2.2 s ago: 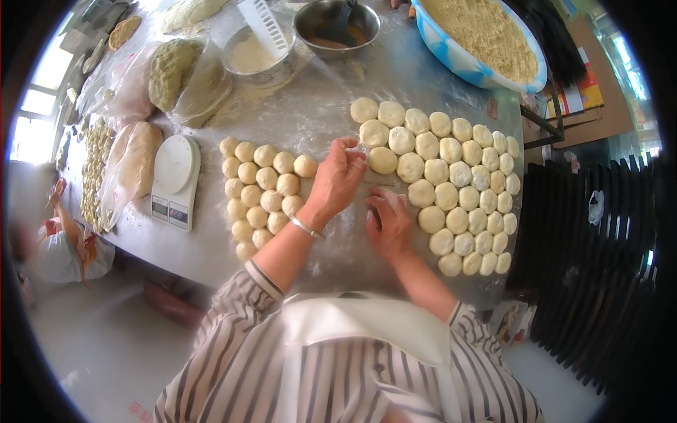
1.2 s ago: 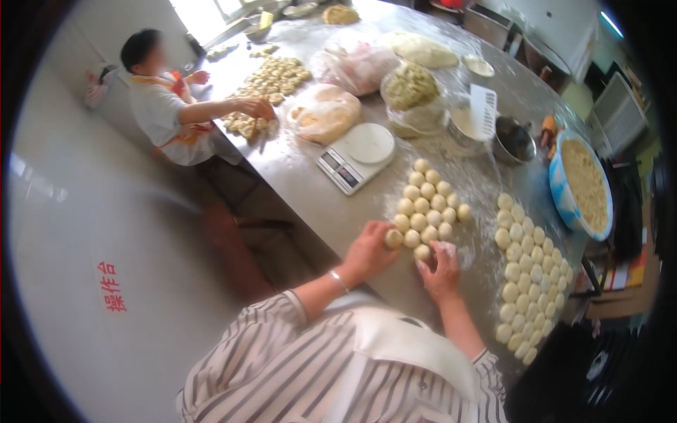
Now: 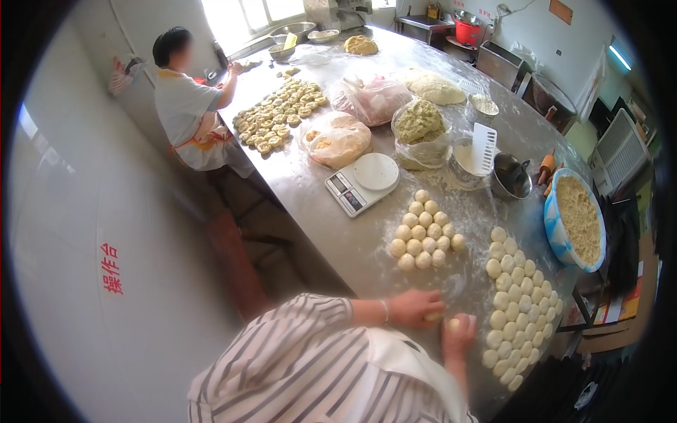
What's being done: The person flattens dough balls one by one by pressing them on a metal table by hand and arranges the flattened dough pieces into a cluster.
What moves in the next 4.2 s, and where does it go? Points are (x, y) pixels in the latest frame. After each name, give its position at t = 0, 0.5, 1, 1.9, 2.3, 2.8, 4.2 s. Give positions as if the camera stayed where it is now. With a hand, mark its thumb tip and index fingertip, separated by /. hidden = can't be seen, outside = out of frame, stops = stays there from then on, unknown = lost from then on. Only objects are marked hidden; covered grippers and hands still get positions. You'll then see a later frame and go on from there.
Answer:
pale dough ball: (455, 325) (459, 328) (454, 332) (453, 337) (455, 339) hidden hidden
left hand: (431, 321)/(436, 311) (435, 317)/(435, 304) (432, 318)/(438, 302) (433, 327)/(437, 318) (431, 328)/(439, 318) (438, 323)/(441, 315) (456, 305)/(469, 287)
right hand: (445, 323)/(456, 317) (446, 324)/(455, 321) (447, 330)/(455, 326) (446, 334)/(455, 326) (447, 334)/(457, 331) (450, 334)/(456, 335) (458, 313)/(468, 300)

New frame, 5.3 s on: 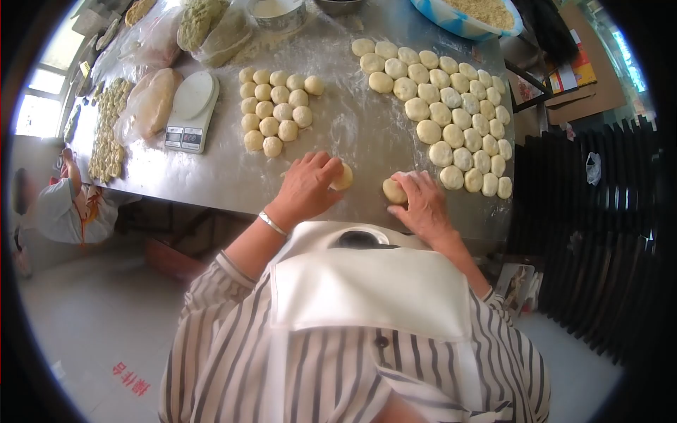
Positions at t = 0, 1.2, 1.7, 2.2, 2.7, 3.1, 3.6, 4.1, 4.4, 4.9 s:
pale dough ball: (341, 177) (344, 190) (387, 100) stops
pale dough ball: (395, 190) (392, 211) (405, 190) (402, 126) stops
pale dough ball: (301, 116) (301, 116) (301, 116) (301, 116) (301, 116) (301, 116) (301, 116) (301, 116) (301, 116) (327, 116)
left hand: (338, 185)/(337, 171) (338, 190)/(331, 176) (377, 123)/(372, 93) (370, 111)/(362, 96) (381, 115)/(376, 111) (365, 95)/(359, 88) (353, 104)/(350, 98) (274, 160)/(274, 152) (244, 159)/(234, 141) (254, 151)/(238, 138)
right hand: (394, 203)/(397, 182) (400, 215)/(400, 196) (410, 192)/(413, 178) (410, 153)/(412, 137) (402, 160)/(405, 144) (399, 159)/(402, 152) (383, 128)/(394, 99) (369, 109)/(380, 76) (319, 127)/(307, 106) (320, 125)/(327, 101)

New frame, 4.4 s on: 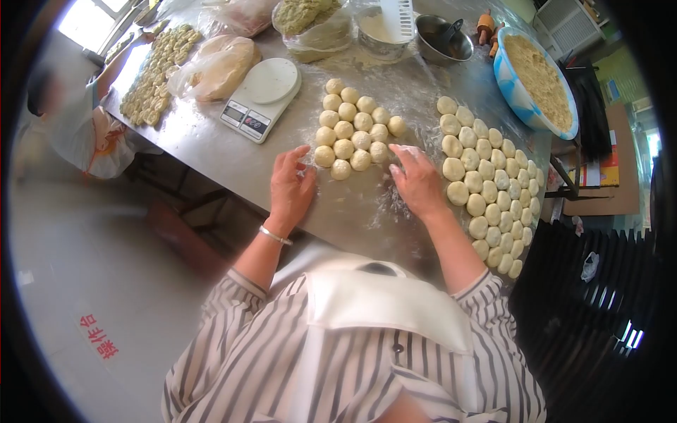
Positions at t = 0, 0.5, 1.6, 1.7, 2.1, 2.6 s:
pale dough ball: (379, 152) (401, 162) hidden hidden hidden hidden
left hand: (312, 171)/(309, 150) (321, 167)/(311, 147) (393, 239)/(398, 225) (402, 226)/(406, 211) (404, 210)/(418, 185) (403, 212)/(416, 184)
right hand: (394, 170)/(392, 147) (392, 167)/(407, 148) (411, 240)/(427, 221) (416, 230)/(431, 211) (408, 213)/(420, 194) (407, 215)/(418, 193)

